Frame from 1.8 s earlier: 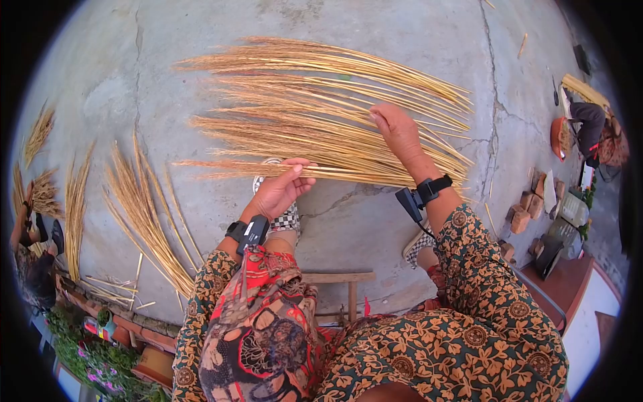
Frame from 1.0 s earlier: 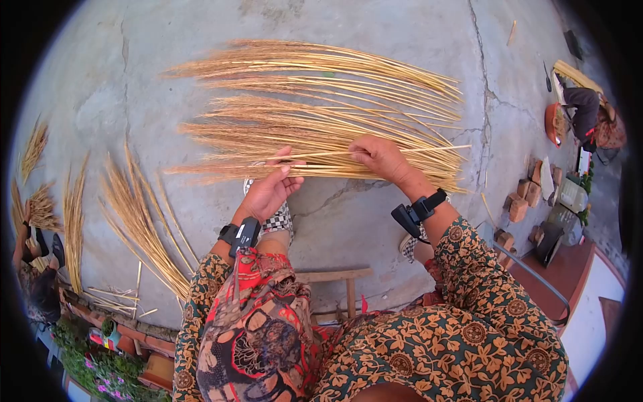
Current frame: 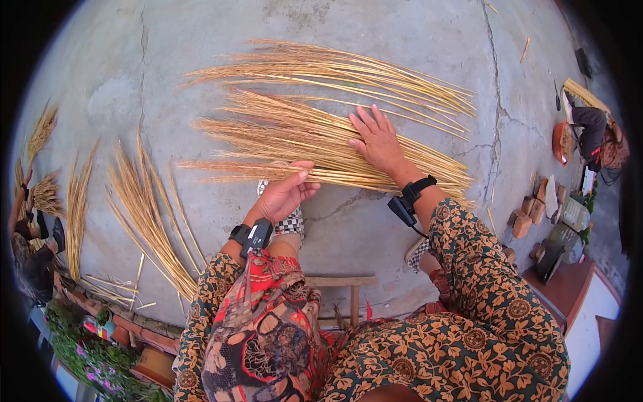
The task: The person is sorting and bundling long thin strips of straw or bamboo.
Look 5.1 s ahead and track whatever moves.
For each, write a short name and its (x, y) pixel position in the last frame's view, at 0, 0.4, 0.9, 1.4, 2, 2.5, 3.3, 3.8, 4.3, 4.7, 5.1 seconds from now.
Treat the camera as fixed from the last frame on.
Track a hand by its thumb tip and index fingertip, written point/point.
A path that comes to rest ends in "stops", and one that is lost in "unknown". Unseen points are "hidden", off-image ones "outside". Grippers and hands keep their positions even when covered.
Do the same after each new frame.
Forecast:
small bundle of straw stalks: (321, 175) (320, 175) (321, 178) (324, 176) (320, 176) (323, 176) (321, 177) (314, 176) (325, 179) (360, 149) (481, 294)
large spread pile of straw stalks: (334, 121) (334, 120) (334, 120) (334, 120) (335, 120) (336, 120) (393, 182) stops
left hand: (303, 172)/(311, 164) (303, 173)/(312, 164) (302, 172)/(307, 168) (300, 171)/(307, 159) (302, 172)/(308, 166) (302, 171)/(308, 165) (302, 174)/(308, 167) (298, 169)/(307, 162) (296, 161)/(306, 161) (342, 129)/(358, 127) outside/(504, 392)
right hand: (351, 140)/(353, 114) (360, 100)/(361, 93) (377, 120)/(376, 115) (380, 169)/(381, 166) (354, 130)/(354, 105) (342, 133)/(341, 107) (362, 96)/(361, 90) (370, 164)/(371, 161) (355, 194)/(357, 168) (392, 188)/(406, 170) (495, 254)/(510, 230)

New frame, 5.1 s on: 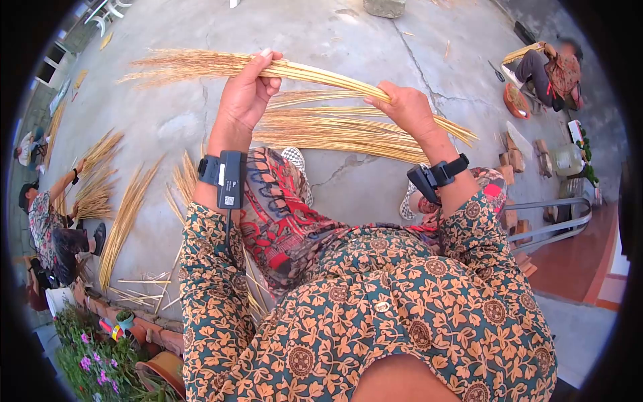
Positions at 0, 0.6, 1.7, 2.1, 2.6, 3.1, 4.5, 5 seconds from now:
small bundle of straw stalks: (301, 72) (304, 95) (290, 83) (296, 92) (302, 93) (301, 95) hidden (212, 216)
left hand: (268, 52)/(280, 56) (275, 55)/(283, 58) (291, 69)/(296, 72) (294, 75)/(300, 75) (296, 77)/(300, 68) (292, 76)/(303, 73) unknown
right hand: (365, 101)/(382, 97) (334, 136)/(340, 143) (342, 157)/(352, 169) (349, 151)/(344, 164) (350, 145)/(340, 155) (340, 155)/(335, 157) unknown

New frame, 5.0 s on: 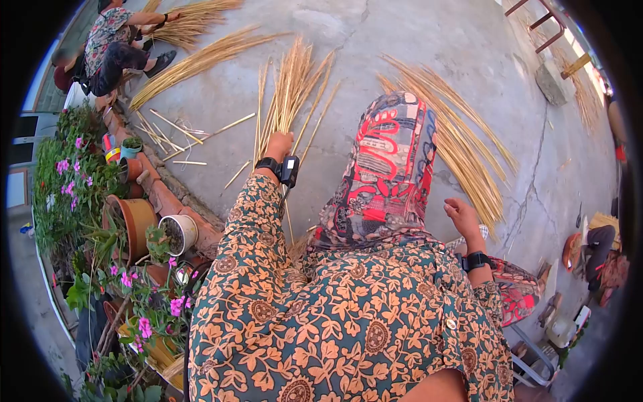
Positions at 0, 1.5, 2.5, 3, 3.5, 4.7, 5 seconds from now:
large spread pile of straw stalks: (457, 141) (457, 141) (457, 141) (457, 141) (449, 139) (457, 128) (457, 128)
left hand: (293, 133)/(291, 142) (385, 102)/(395, 104) (427, 150)/(423, 156) (424, 157)/(424, 162) (426, 157)/(428, 165) (428, 161)/(429, 171) (427, 161)/(428, 171)
right hand: (446, 207)/(447, 201) (446, 203)/(448, 197) (449, 214)/(450, 212) (474, 182)/(476, 176) (466, 157)/(471, 150) (475, 139)/(475, 138) (474, 140)/(474, 138)

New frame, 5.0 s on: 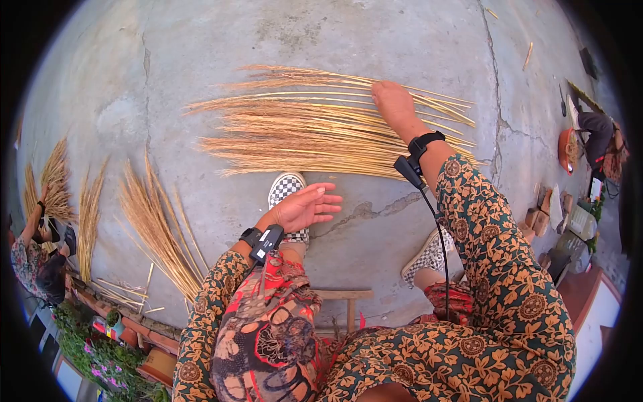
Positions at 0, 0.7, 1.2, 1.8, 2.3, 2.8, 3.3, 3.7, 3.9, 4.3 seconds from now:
thin bunch of straw stalks: hidden (343, 168) (345, 197) (340, 196) stops
right hand: (378, 97)/(377, 94) (414, 164)/(411, 161) (380, 111)/(382, 110) (380, 114)/(378, 108) (391, 140)/(392, 136) (381, 161)/(378, 150) (367, 138)/(371, 116) (388, 96)/(386, 82) (392, 96)/(392, 92) (392, 107)/(393, 101)

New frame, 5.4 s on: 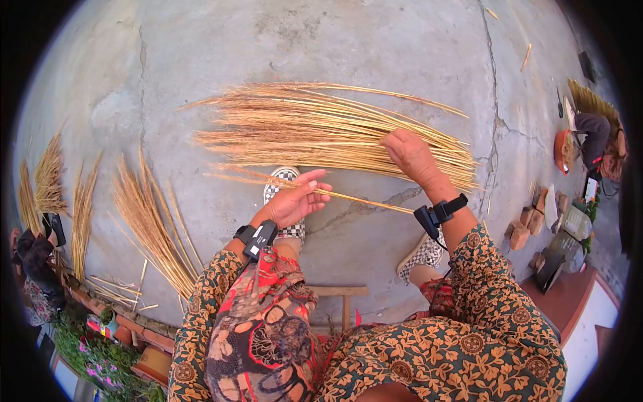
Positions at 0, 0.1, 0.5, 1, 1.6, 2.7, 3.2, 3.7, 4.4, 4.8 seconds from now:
right hand: (389, 147)/(386, 143) (384, 164)/(381, 161) (371, 116)/(368, 109) (375, 107)/(374, 102) (405, 151)/(405, 148) (387, 111)/(384, 104) (388, 113)/(384, 109) (379, 156)/(374, 143) (365, 131)/(366, 109) (366, 108)/(366, 86)

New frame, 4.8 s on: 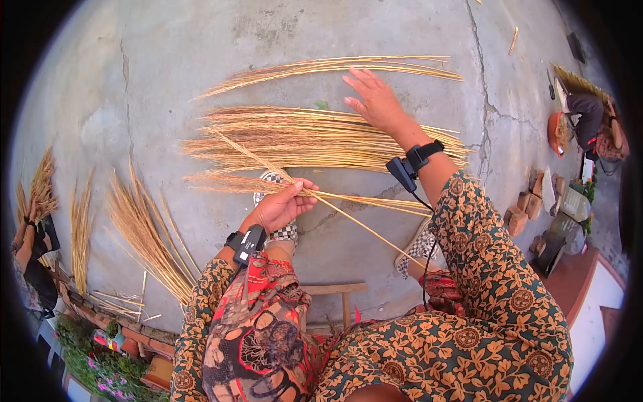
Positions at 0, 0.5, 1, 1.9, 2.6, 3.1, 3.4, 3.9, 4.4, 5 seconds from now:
thin bunch of straw stalks: (318, 194) (318, 194) (319, 193) (319, 193) (318, 193) (319, 192) (317, 191) (314, 190) (316, 180) (297, 168)
large spread pile of straw stalks: (325, 129) (326, 123) (330, 118) (327, 119) (328, 118) stops
right hand: (347, 104)/(346, 83) (343, 133)/(343, 112) (340, 136)/(341, 112) (327, 132)/(329, 106) (319, 121)/(319, 99) (321, 133)/(318, 108) unknown

